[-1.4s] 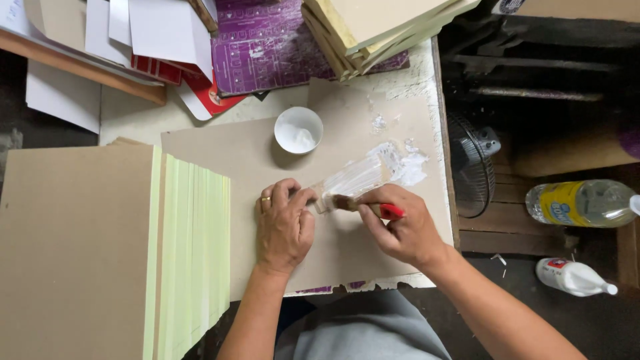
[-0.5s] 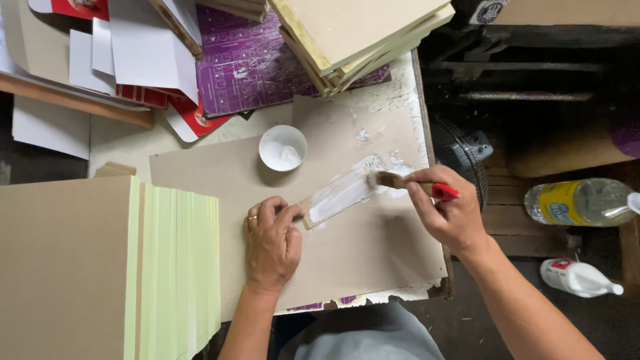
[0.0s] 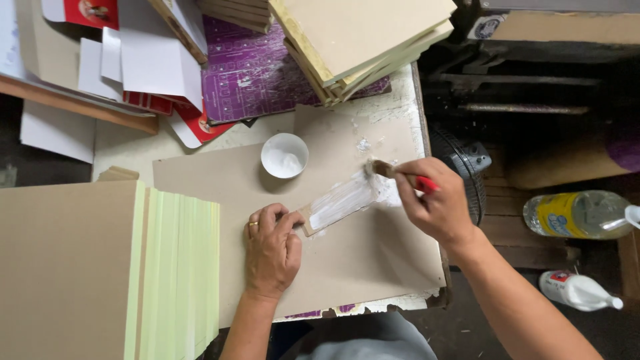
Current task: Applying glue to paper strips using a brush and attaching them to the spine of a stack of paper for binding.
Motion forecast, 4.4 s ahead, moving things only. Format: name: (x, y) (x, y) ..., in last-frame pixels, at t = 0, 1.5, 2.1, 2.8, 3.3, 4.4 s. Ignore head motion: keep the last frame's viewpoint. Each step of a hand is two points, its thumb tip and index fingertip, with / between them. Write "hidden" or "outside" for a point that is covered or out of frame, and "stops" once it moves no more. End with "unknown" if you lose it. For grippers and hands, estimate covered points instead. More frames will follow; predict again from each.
red-tipped glue brush: (400, 176) (365, 207) (265, 260) (211, 275) (214, 271) (263, 280)
left hand: (291, 237)/(298, 223) (290, 236)/(297, 222) (276, 235)/(272, 210) (267, 237)/(257, 206) (269, 237)/(260, 205) (271, 234)/(263, 203)
right hand: (398, 174)/(398, 174) (402, 192)/(401, 193) (360, 210)/(362, 207) (329, 224)/(329, 224) (342, 217)/(339, 214) (361, 243)/(356, 239)

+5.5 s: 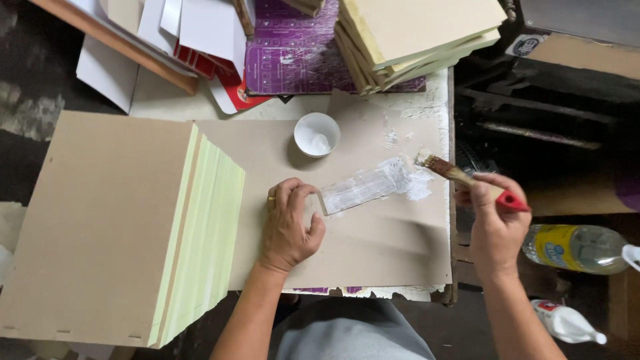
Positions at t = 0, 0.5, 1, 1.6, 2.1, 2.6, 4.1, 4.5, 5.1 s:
red-tipped glue brush: (470, 181) (484, 176) (479, 213) (445, 252) stops
glued brown paper strip: (360, 188) (360, 188) (360, 188) (360, 188) (360, 188) (360, 188) (360, 188) (360, 188) (350, 198)
left hand: (317, 216)/(313, 192) (325, 217)/(322, 194) (334, 220)/(323, 183) (331, 217)/(322, 181) (330, 211)/(320, 180) (332, 211)/(320, 179) (333, 216)/(325, 182) (332, 216)/(326, 185) (332, 217)/(328, 192)
right hand: (479, 186)/(476, 179) (464, 180)/(461, 171) (448, 234)/(451, 220) (426, 279)/(435, 247) (375, 218)/(377, 192) (354, 209)/(349, 175) (360, 203)/(355, 175) (360, 202)/(355, 177) (359, 200)/(349, 183)

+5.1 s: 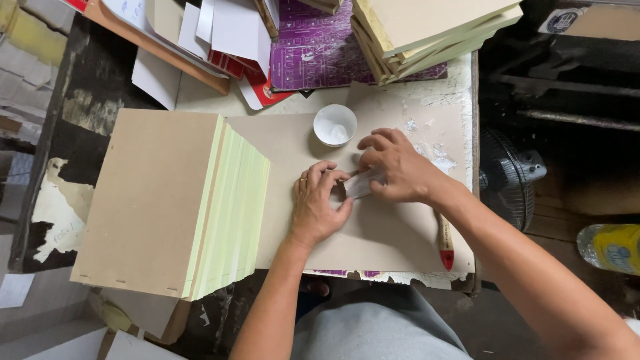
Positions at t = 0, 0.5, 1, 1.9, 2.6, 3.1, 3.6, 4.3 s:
glued brown paper strip: (366, 183) (361, 186) (368, 186) (393, 177) (418, 170) (446, 169) (501, 161) (466, 181)
left hand: (350, 203)/(345, 178) (343, 205)/(343, 183) (338, 202)/(345, 186) (368, 178)/(368, 183) (383, 179)/(379, 177) (390, 194)/(386, 178) (430, 195)/(409, 172) (432, 200)/(432, 197)
right hand: (376, 186)/(366, 169) (373, 184)/(364, 176) (388, 188)/(380, 178) (385, 192)/(408, 165) (422, 187)/(430, 184) (484, 182)/(488, 183) (527, 178)/(533, 167) (547, 185)/(554, 173)

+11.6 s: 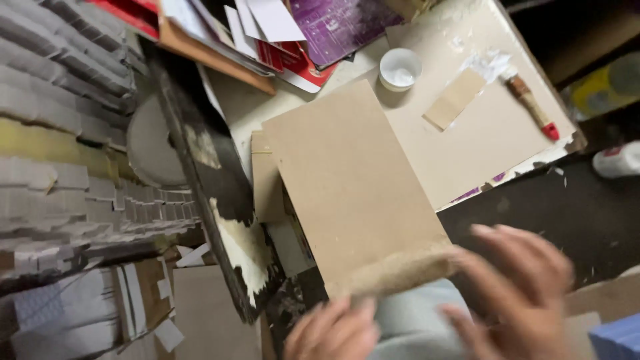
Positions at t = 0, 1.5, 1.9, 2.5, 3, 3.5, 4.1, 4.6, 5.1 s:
glued brown paper strip: (392, 272) (392, 272) (392, 272) (392, 272) (394, 286) (386, 277) (381, 272) (391, 271) (402, 269)
left hand: (377, 333)/(374, 316) (388, 310)/(363, 289) (336, 349)/(282, 323) (337, 341)/(291, 299) (385, 304)/(353, 245) (387, 313)/(362, 240) (389, 317)/(365, 244) (357, 332)/(361, 262) (395, 318)/(385, 260)
right hand: (442, 297)/(455, 254) (426, 303)/(420, 253) (478, 271)/(483, 213) (467, 263)/(466, 211) (421, 287)/(407, 232) (412, 301)/(380, 226) (407, 301)/(386, 233) (453, 278)/(406, 240) (444, 296)/(406, 242)

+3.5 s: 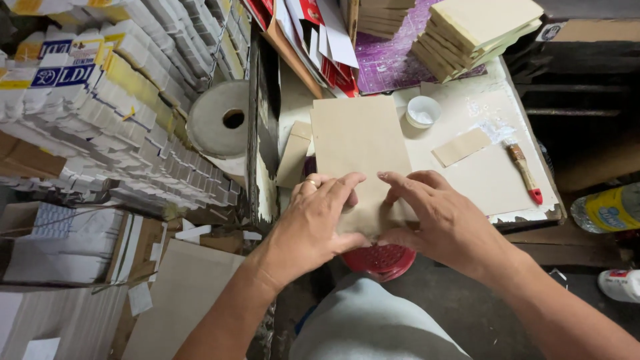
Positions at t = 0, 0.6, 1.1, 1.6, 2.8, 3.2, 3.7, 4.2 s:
glued brown paper strip: (370, 226) (367, 223) (375, 226) (384, 224) (366, 166) (367, 153) (363, 149) (366, 156)
paper pad with brown cover: (361, 166) (361, 166) (366, 164) (362, 163) (350, 153) (356, 147) (349, 145) (348, 154)
left hand: (364, 245)/(361, 177) (365, 252)/(361, 183) (337, 253)/(355, 194) (370, 250)/(374, 193) (365, 195)/(366, 142) (343, 200)/(353, 144) (329, 175)/(311, 134) (307, 177)/(297, 139)
right hand: (386, 240)/(376, 171) (382, 243)/(379, 179) (423, 237)/(393, 194) (412, 248)/(393, 192) (406, 157)/(410, 108) (415, 129)/(436, 71) (413, 142)/(472, 76) (476, 126)/(470, 91)

